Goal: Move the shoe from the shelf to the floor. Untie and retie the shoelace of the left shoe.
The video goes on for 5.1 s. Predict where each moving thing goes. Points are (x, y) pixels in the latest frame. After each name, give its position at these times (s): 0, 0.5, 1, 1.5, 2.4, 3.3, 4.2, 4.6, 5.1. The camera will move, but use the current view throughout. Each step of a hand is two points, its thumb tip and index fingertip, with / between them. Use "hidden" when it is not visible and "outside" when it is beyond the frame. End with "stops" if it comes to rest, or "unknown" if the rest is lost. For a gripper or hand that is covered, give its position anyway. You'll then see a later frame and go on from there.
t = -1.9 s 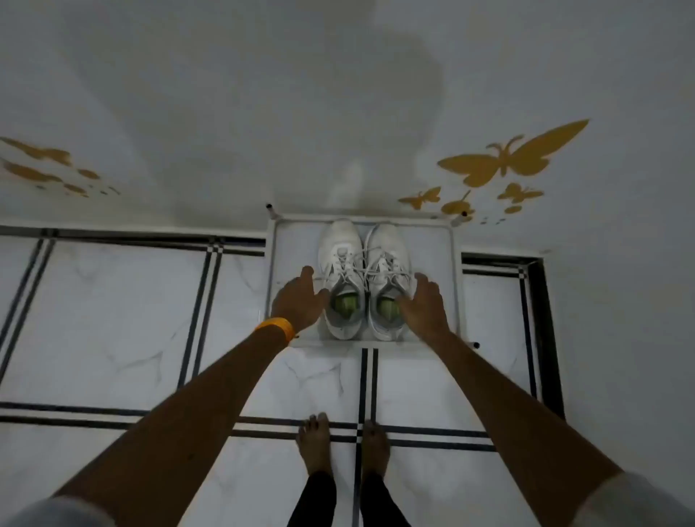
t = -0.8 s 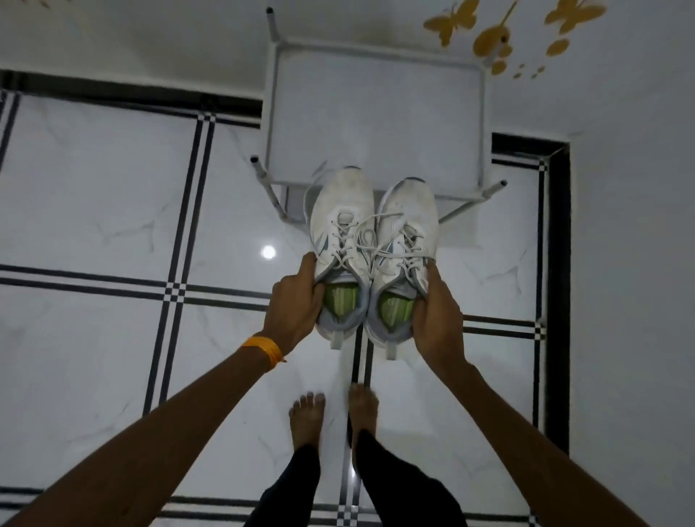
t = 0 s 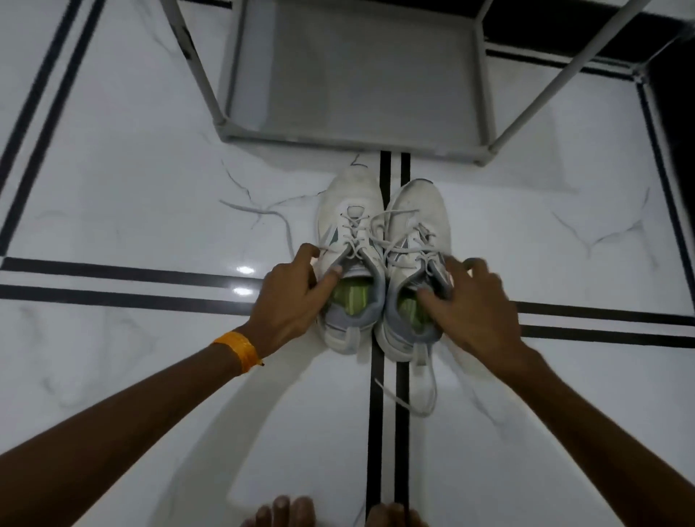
white sneaker with laces: (352, 259) (353, 268) (349, 272) (347, 275) (358, 313) (360, 302) (356, 303) (349, 273) (350, 274)
white sneaker with laces: (414, 269) (434, 329) stops
left hand: (335, 260)/(325, 256) (334, 245)/(326, 257) (342, 256)/(316, 260) (345, 258)/(308, 260) (429, 186)/(409, 208) (414, 140)/(391, 103) (369, 108)/(372, 150) (210, 215)/(211, 208) (337, 249)/(335, 251)
right hand: (427, 283)/(447, 251) (376, 260)/(381, 277) (362, 257)/(378, 268) (354, 262)/(386, 275) (425, 191)/(396, 172) (456, 46)/(448, 48) (419, 121)/(414, 149) (484, 248)/(511, 255) (365, 264)/(370, 268)

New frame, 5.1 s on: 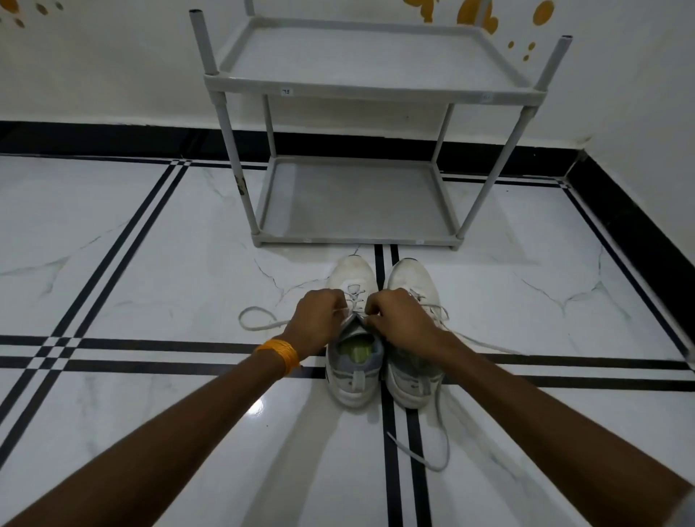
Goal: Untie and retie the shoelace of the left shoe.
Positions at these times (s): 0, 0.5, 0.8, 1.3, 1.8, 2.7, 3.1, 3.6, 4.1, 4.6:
left hand: (342, 308)/(341, 311) (328, 315)/(316, 321) (334, 319)/(325, 332) (317, 303)/(317, 319) (344, 288)/(350, 284) (362, 297)/(338, 284) (361, 298)/(349, 301) (354, 302)/(357, 302) (354, 306)/(356, 312) (329, 309)/(328, 310)
right hand: (366, 319)/(370, 322) (390, 317)/(390, 323) (358, 313)/(361, 319) (356, 298)/(353, 297) (355, 301)/(352, 291) (354, 314)/(348, 292) (357, 311)/(365, 295) (361, 312)/(361, 306) (354, 311)/(360, 298) (399, 319)/(411, 324)

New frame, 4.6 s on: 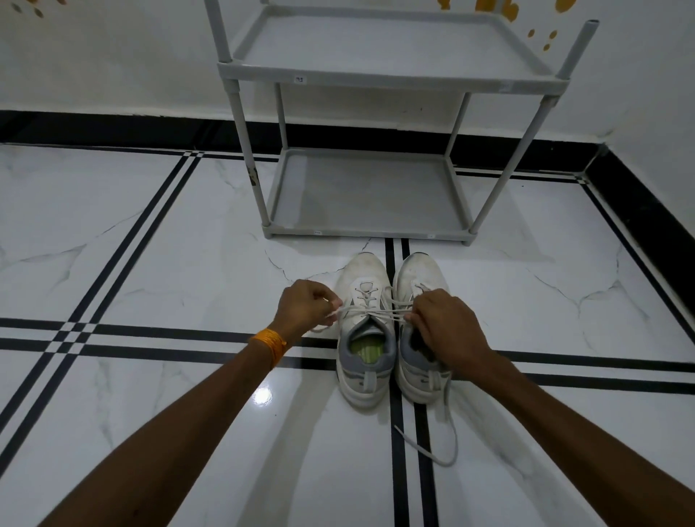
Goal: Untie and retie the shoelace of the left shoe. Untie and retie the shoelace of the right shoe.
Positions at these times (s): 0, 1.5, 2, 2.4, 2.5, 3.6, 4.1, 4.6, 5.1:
white sneaker with laces: (365, 327) (365, 333) (364, 334) (363, 327) (362, 327) (329, 329) stops
white sneaker with laces: (419, 329) (419, 329) (419, 329) (419, 329) (419, 329) (439, 327) (435, 331) (429, 333) (427, 331)
left hand: (339, 301)/(338, 302) (321, 326)/(328, 311) (344, 318)/(341, 322) (349, 300)/(348, 318) (342, 306)/(341, 320) (424, 318)/(419, 315) (411, 306)/(403, 311) (414, 325)/(392, 320) (406, 310)/(384, 315)
right hand: (409, 313)/(421, 318) (422, 320)/(426, 305) (380, 320)/(389, 326) (390, 290)/(397, 301) (386, 297)/(390, 298) (440, 321)/(439, 312) (445, 320)/(447, 333) (421, 332)/(450, 331) (438, 316)/(454, 320)

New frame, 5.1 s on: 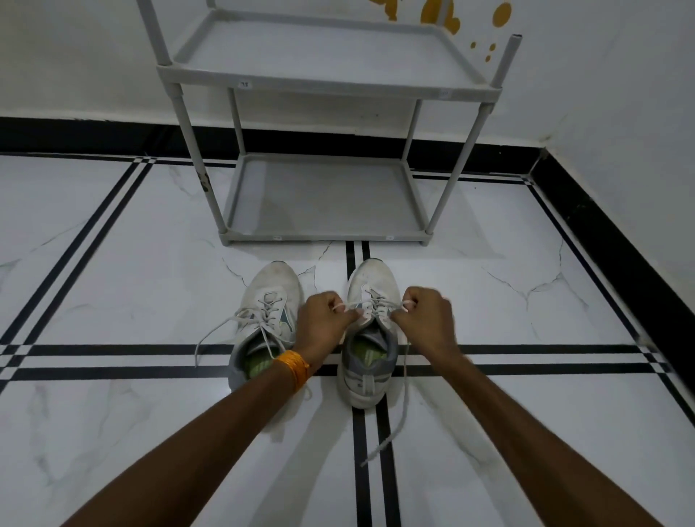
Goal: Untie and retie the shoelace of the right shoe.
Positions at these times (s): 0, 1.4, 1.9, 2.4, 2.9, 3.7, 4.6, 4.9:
left hand: (363, 311)/(341, 317) (387, 255)/(381, 212) (389, 226)/(377, 240) (389, 219)/(388, 234) (373, 209)/(375, 224) (354, 290)/(349, 273) (345, 317)/(338, 307) (351, 318)/(338, 328)
right hand: (393, 315)/(407, 318) (395, 143)/(394, 161) (397, 222)/(392, 221) (385, 217)/(390, 219) (392, 215)/(395, 229) (389, 307)/(398, 304) (372, 318)/(390, 329) (389, 317)/(405, 341)

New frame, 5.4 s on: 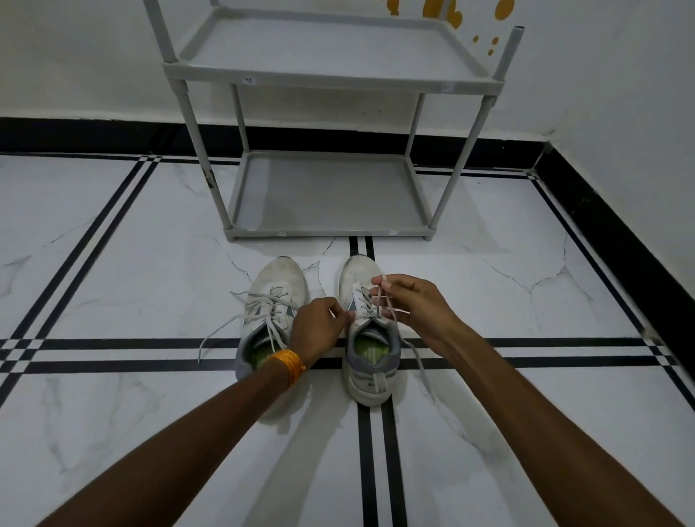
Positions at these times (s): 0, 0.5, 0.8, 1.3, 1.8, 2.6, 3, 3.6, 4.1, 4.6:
left hand: (354, 308)/(340, 324) (337, 284)/(327, 294) (357, 288)/(344, 292) (360, 295)/(362, 297) (370, 297)/(377, 293) (378, 297)/(373, 296) (372, 290)/(369, 291) (365, 306)/(370, 312) (370, 293)/(373, 304) (330, 296)/(329, 311)
right hand: (384, 287)/(373, 284) (379, 294)/(373, 285) (375, 298)/(373, 289) (370, 302)/(367, 285) (376, 308)/(369, 288) (377, 311)/(364, 292) (374, 303)/(376, 299) (378, 305)/(380, 300) (378, 297)/(385, 302) (421, 329)/(427, 337)

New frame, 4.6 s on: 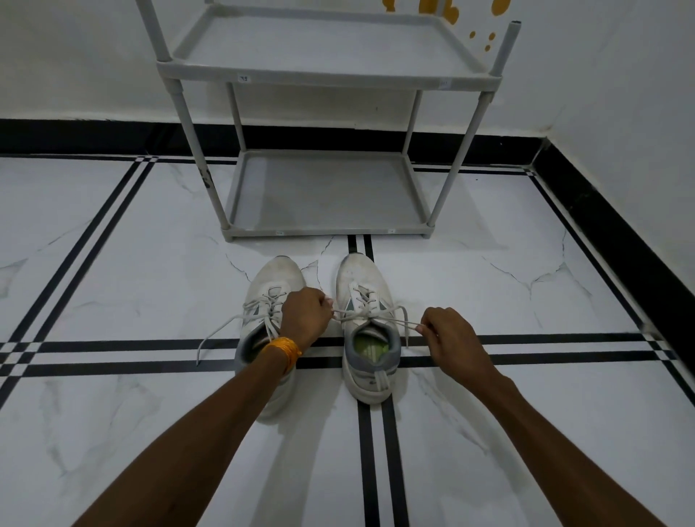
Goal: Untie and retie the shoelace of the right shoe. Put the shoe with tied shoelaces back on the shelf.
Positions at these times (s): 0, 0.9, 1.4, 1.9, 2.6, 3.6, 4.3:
white sneaker with laces: (268, 318) (268, 318) (268, 318) (268, 318) (268, 318) (299, 255) hidden
white sneaker with laces: (367, 326) (367, 327) (369, 326) (370, 327) (369, 326) (370, 293) outside
left hand: (329, 295)/(328, 310) (374, 303)/(370, 288) (325, 300)/(324, 287) (363, 301)/(356, 319) (348, 307)/(343, 325) (296, 291)/(298, 282) outside
right hand: (421, 326)/(427, 334) (370, 331)/(380, 302) (388, 300)/(396, 323) (380, 305)/(389, 318) (391, 320)/(407, 324) (393, 295)/(390, 284) outside

